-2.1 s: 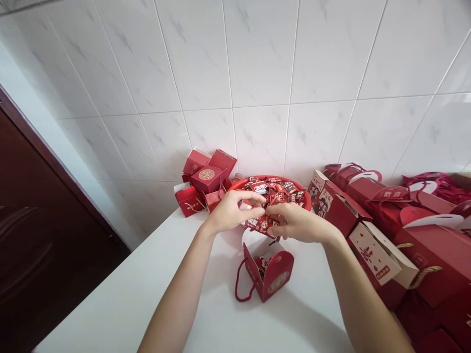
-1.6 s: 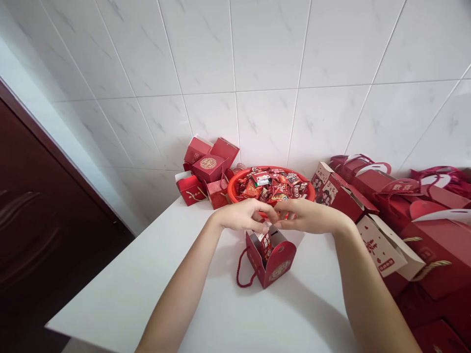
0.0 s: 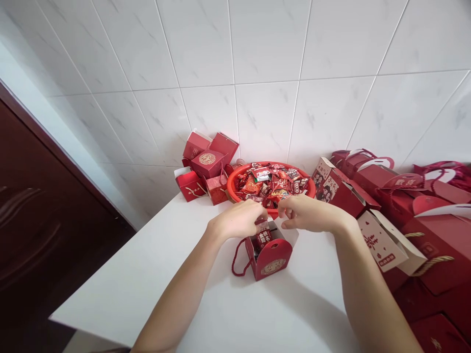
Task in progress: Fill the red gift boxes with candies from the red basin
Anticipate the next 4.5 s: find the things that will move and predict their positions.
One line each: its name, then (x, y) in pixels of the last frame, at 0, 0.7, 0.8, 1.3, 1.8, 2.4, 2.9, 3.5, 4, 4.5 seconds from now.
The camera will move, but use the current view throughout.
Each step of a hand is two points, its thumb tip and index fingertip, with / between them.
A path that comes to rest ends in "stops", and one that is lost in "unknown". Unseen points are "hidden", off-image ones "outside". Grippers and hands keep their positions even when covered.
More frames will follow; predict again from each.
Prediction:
red gift box with gold emblem and cord handles: (269, 252) (267, 254) (266, 257) (263, 258) (268, 271) (275, 306) (275, 305) (276, 292) (277, 289) (281, 304)
red wrapped candy packets: (265, 236) (261, 236) (260, 239) (254, 243) hidden hidden hidden hidden hidden hidden
left hand: (260, 228)/(261, 234) (259, 255)/(257, 252) (262, 260)/(257, 250) (243, 242)/(252, 224) (253, 246)/(260, 228) (299, 308)/(265, 270) (281, 284)/(272, 260) (277, 275)/(280, 250) (279, 278)/(278, 246) (282, 248)/(282, 213)
right hand: (284, 224)/(284, 223) (273, 238)/(267, 233) (268, 244)/(264, 235) (266, 268)/(266, 246) (277, 253)/(280, 241) (281, 262)/(276, 250) (296, 258)/(288, 249) (293, 266)/(288, 263) (290, 271)/(289, 259) (312, 244)/(311, 233)

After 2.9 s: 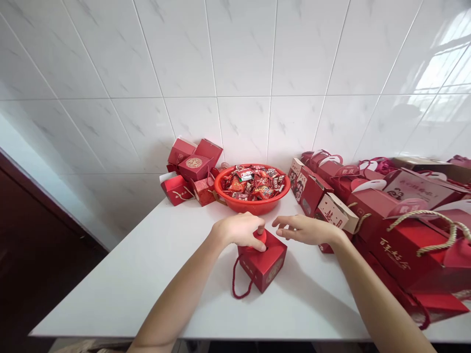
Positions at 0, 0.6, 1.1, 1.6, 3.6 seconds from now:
red gift box with gold emblem and cord handles: (262, 261) (262, 256) (262, 253) (264, 251) hidden
left hand: (266, 251)/(258, 238) (263, 246)/(264, 230) (264, 247)/(262, 229) (264, 221)/(263, 198) outside
right hand: (276, 231)/(270, 229) (275, 240)/(271, 240) (273, 244)/(272, 236) (285, 214)/(285, 210) unknown

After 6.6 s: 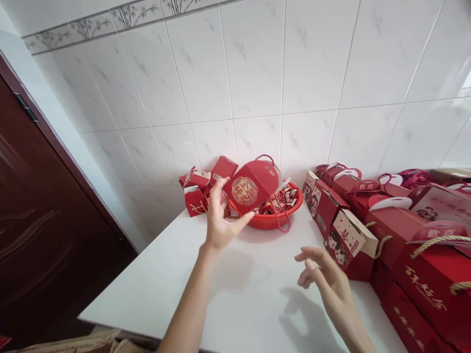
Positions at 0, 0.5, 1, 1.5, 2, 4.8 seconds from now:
red gift box with gold emblem and cord handles: (252, 186) (287, 258) (274, 262) (269, 261) (265, 260) (267, 265)
bright red small box with gold cord: (195, 201) (195, 201) (195, 201) (200, 198) (204, 202) (210, 205)
orange-red patterned small box: (219, 204) (219, 204) (219, 204) (219, 204) (218, 221) (220, 220)
left hand: (253, 211)/(224, 178) (274, 286)/(256, 243) (181, 181)/(176, 179) (190, 198)/(192, 195) (183, 203)/(187, 202) (201, 182)/(206, 186)
right hand: (308, 259)/(302, 258) (313, 251)/(321, 266) (299, 244)/(317, 260) unknown

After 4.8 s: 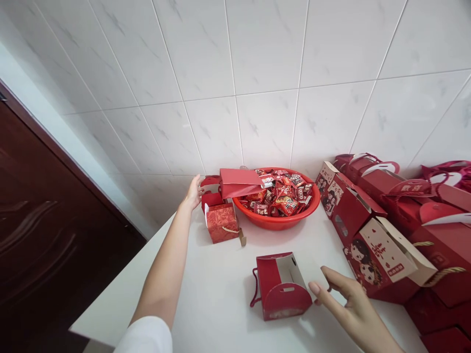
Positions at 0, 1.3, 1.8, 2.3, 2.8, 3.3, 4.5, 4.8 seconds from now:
red gift box with gold emblem and cord handles: (280, 286) (299, 274) (292, 277) (295, 275) (291, 270) (290, 270) (294, 264) (293, 265)
left hand: (199, 175)/(205, 179) (297, 254)/(287, 258) (277, 282)/(288, 239) (278, 289)/(297, 240) (278, 282)/(291, 235) (277, 281)/(289, 233) (275, 277)/(284, 228) (277, 270)/(284, 226)
right hand: (310, 280)/(329, 302) (329, 259)/(327, 270) (328, 260)/(323, 245) (323, 276)/(312, 251) (314, 281)/(307, 243) (315, 279)/(308, 243) (317, 270)/(316, 242) (314, 271)/(312, 242)

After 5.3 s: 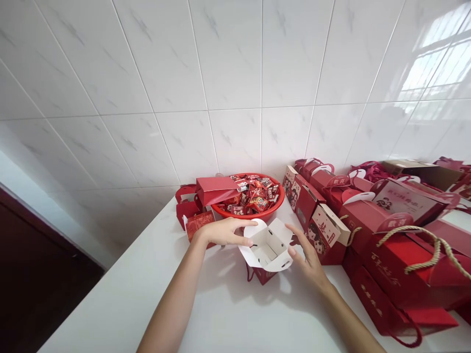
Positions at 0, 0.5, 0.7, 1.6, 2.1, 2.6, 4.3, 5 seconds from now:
red gift box with gold emblem and cord handles: (266, 250) (261, 249) (258, 250) (249, 247) stops
handful of red wrapped candies: hidden hidden hidden (258, 197) (257, 197) (254, 191) hidden (268, 191)
left hand: (253, 244)/(257, 222) (246, 255)/(256, 234) (242, 253)/(252, 228) (232, 208)/(241, 205) (237, 214)/(246, 210) (251, 200)/(251, 193) (238, 198)/(244, 200) (253, 205)/(250, 204)
right hand: (289, 245)/(284, 225) (280, 250)/(277, 230) (274, 252)/(273, 230) (256, 200)/(255, 195) (258, 202)/(259, 192) (251, 194)/(253, 195) unknown

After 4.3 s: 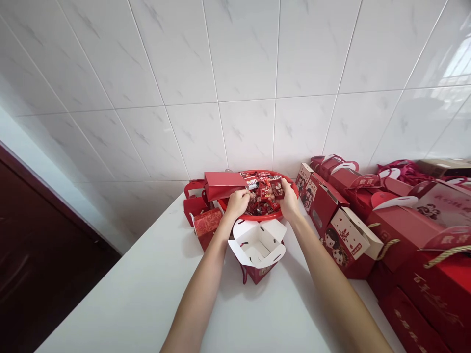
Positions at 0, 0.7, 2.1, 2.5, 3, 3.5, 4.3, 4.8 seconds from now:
left hand: (247, 196)/(254, 199) (263, 205)/(260, 203) (265, 197)/(266, 184) (267, 196)/(267, 188) (263, 191)/(266, 182) (263, 199)/(267, 186) (257, 176)/(260, 174) (268, 180)/(270, 179)

